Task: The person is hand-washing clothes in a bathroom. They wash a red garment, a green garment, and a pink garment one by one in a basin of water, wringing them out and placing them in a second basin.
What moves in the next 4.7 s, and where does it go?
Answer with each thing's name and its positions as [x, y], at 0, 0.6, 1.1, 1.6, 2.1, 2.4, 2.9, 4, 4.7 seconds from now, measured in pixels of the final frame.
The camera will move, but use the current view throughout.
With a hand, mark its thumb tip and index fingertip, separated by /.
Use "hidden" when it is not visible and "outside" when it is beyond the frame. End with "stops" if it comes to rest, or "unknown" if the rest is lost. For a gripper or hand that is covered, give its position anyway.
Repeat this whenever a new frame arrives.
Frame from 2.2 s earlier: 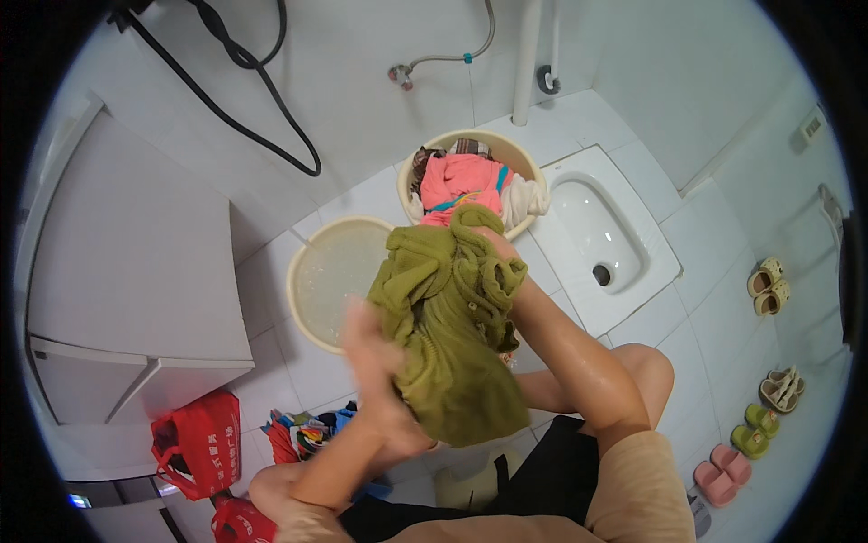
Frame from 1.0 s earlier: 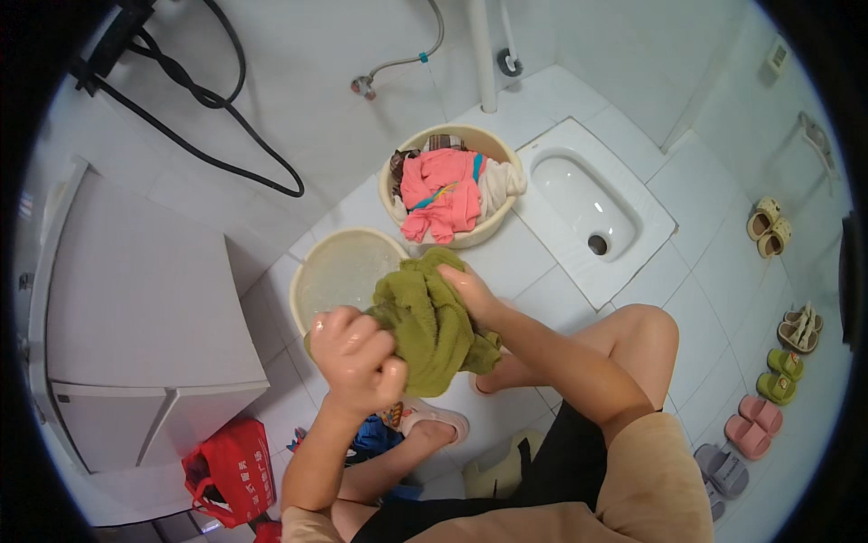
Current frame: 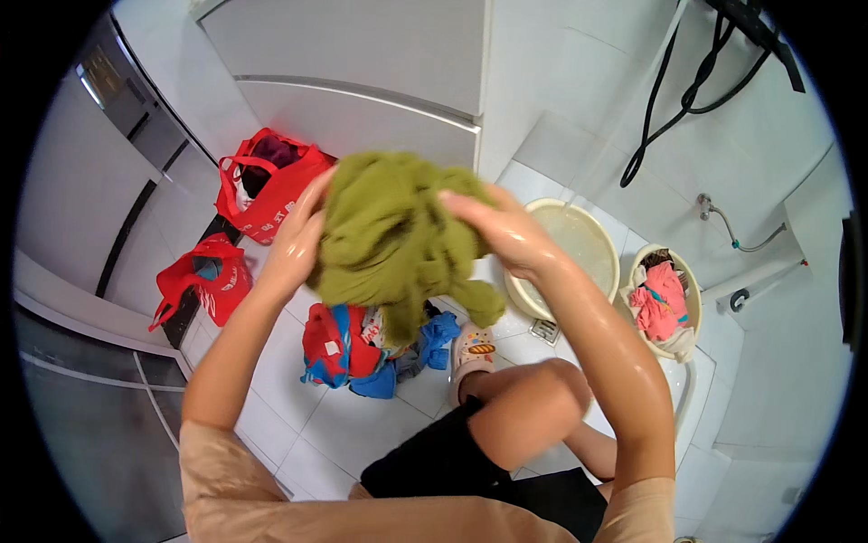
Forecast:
olive green garment: [396, 238] [358, 332] [376, 327] [361, 318] stops
pink shorts with teal stripes: [651, 312] [651, 312] [651, 312] [651, 312] [651, 312] [648, 304] [610, 280] [568, 258] [595, 249]
left hand: [327, 211]/[336, 186] [321, 316]/[318, 320] [335, 322]/[315, 297] [455, 307]/[462, 278] [507, 298]/[514, 284] [493, 320]/[498, 302] [574, 234]/[586, 251] [552, 279]/[560, 256] [587, 205]/[578, 199]
right hand: [442, 200]/[433, 199] [521, 251]/[524, 235] [683, 335]/[684, 327] [653, 346]/[672, 330] [676, 289]/[683, 282] [642, 313]/[667, 300] [623, 304]/[628, 280] [558, 273]/[566, 259] [622, 238]/[621, 229]

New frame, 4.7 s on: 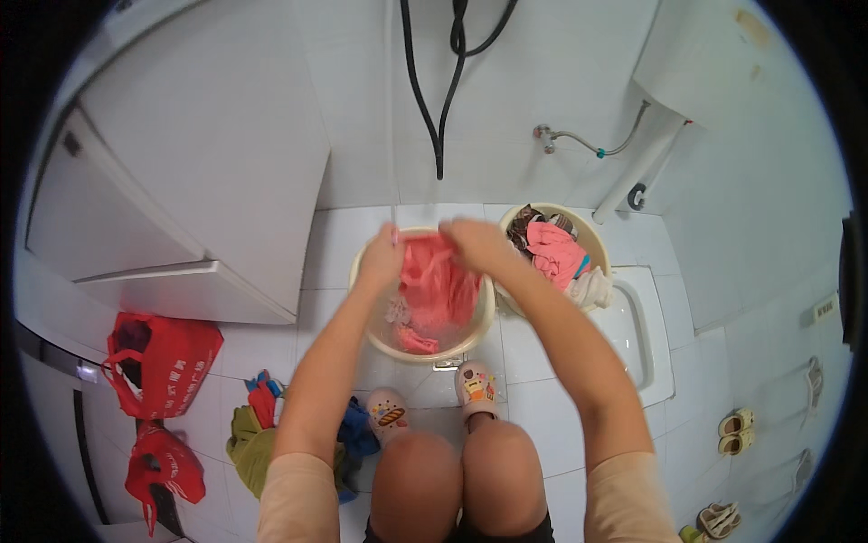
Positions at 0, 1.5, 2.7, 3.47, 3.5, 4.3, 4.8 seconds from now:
pink shorts with teal stripes: [434, 285] [430, 284] [428, 301] [404, 165] [403, 162] [435, 310] [413, 281]
left hand: [408, 239]/[399, 236] [343, 229]/[348, 223] [407, 342]/[408, 326] [253, 24]/[271, 13] [256, 24]/[274, 16] [405, 339]/[404, 336] [333, 227]/[347, 212]
right hand: [461, 251]/[456, 242] [491, 233]/[482, 224] [457, 341]/[456, 338] outside outside [447, 336]/[448, 325] [497, 228]/[483, 216]

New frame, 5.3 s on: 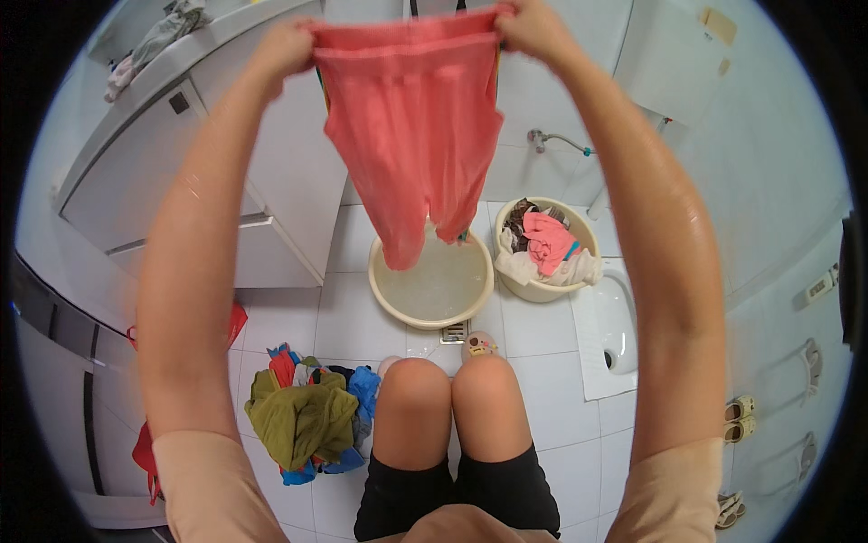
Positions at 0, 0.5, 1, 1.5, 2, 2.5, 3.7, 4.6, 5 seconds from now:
pink shorts with teal stripes: [412, 129] [428, 292] [417, 279] [423, 213] [410, 172] [420, 282] [433, 281] [421, 279] [407, 270]
left hand: [313, 43]/[333, 37] [399, 307]/[404, 305] [409, 299]/[411, 294] [384, 165]/[393, 168] [401, 201]/[371, 171] [413, 265]/[402, 254] [426, 251]/[431, 258] [399, 258]/[389, 248] [410, 251]/[414, 250]
right hand: [496, 23]/[486, 23] [468, 300]/[455, 302] [461, 303]/[464, 303] [455, 173]/[447, 170] [397, 127]/[406, 94] [462, 268]/[467, 239] [446, 243]/[452, 245] [424, 278]/[426, 259] [399, 307]/[389, 288]

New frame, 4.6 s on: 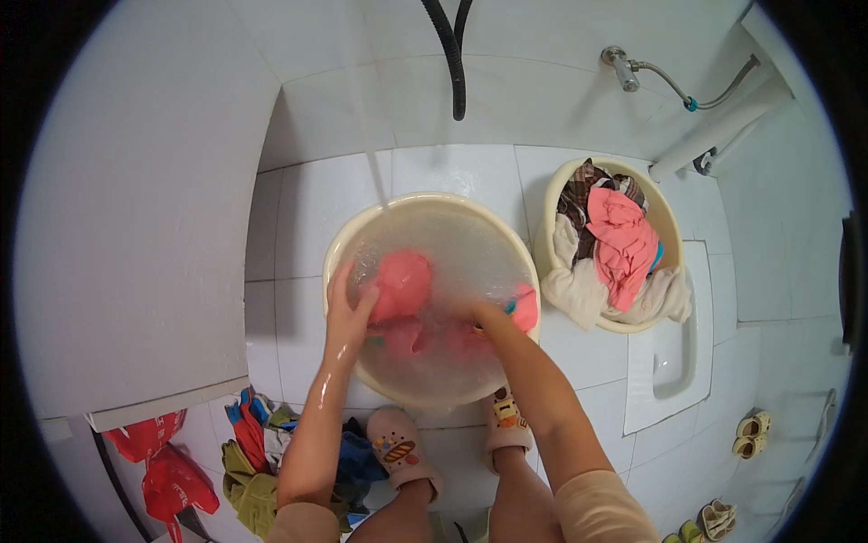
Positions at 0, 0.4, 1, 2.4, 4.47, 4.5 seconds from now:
pink shorts with teal stripes: [420, 310] [393, 325] [439, 300] [422, 290] [453, 282] [438, 284]
left hand: [378, 289]/[361, 262] [396, 278]/[405, 273] [379, 275]/[391, 262] [373, 279]/[381, 273] [416, 272]/[409, 263] [405, 279]/[394, 268]
right hand: [425, 302]/[426, 261] [385, 407]/[363, 373] [463, 249]/[472, 247] [453, 297]/[461, 277] [479, 269]/[489, 253] [472, 283]/[480, 265]

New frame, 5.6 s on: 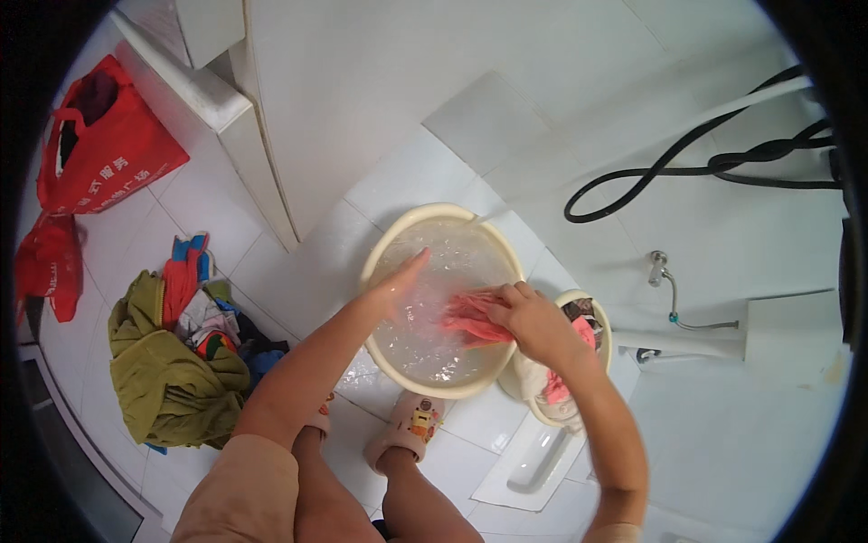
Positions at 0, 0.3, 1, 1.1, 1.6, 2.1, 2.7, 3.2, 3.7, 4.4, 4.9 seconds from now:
pink shorts with teal stripes: [475, 316] [493, 345] [553, 369] [543, 367] [480, 363] [150, 359] [174, 369] [162, 375] stops
pink shirt with teal stripes: [576, 346] [576, 346] [576, 346] [576, 346] [576, 346] [576, 346] [577, 358] [671, 403] [516, 333] [418, 278] [422, 324]
left hand: [423, 248]/[421, 270] [458, 254]/[495, 269] [538, 426]/[547, 414] [524, 448]/[530, 438] [436, 432]/[453, 424] [143, 404]/[138, 366] [209, 427]/[221, 360] [584, 400]/[613, 337] [571, 281]/[580, 265] [395, 334]/[408, 295] [379, 338]/[400, 317]
right hand: [502, 327]/[485, 313] [512, 465]/[501, 454] [568, 316]/[557, 320] [561, 310]/[550, 318] [510, 330]/[502, 325] [355, 334]/[354, 312] [550, 367]/[568, 358] [681, 412]/[684, 396] [560, 333]/[573, 303] [397, 321]/[416, 298] [450, 338]/[446, 325]

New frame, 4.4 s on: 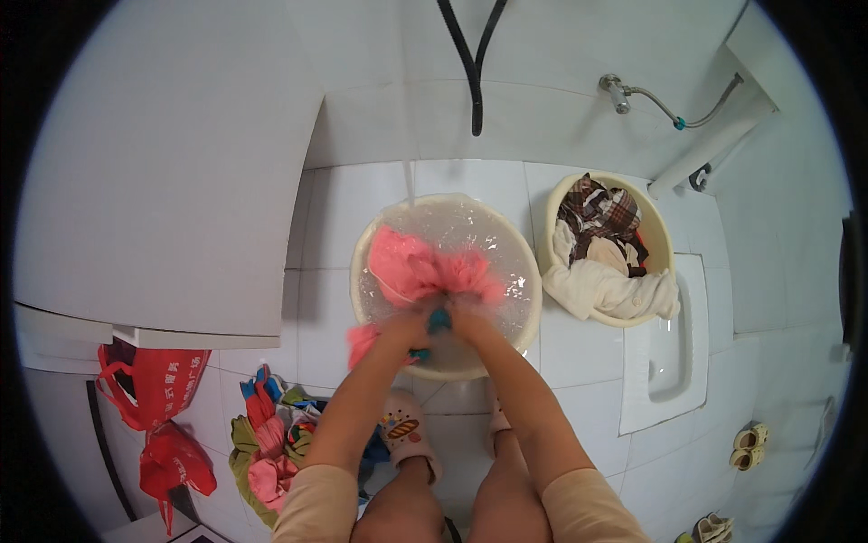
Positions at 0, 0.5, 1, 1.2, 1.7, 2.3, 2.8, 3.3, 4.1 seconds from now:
pink shirt with teal stripes: [423, 282] [433, 321] [457, 293] [437, 284] [472, 276] [474, 292] [452, 280] [451, 278] [440, 308]
left hand: [437, 339]/[429, 300] [406, 356]/[420, 326] [415, 288]/[422, 280] [406, 290]/[412, 267] [422, 243]/[421, 231] [388, 293]/[380, 288] [301, 152]/[329, 158] [392, 240]/[394, 234] [396, 266]/[421, 253]
right hand: [440, 325]/[443, 296] [476, 313]/[471, 303] [417, 329]/[427, 303] [446, 300]/[451, 282] [514, 233]/[507, 221] [582, 210]/[573, 207] [661, 101]/[615, 122] [496, 221]/[487, 223] [385, 300]/[395, 295]

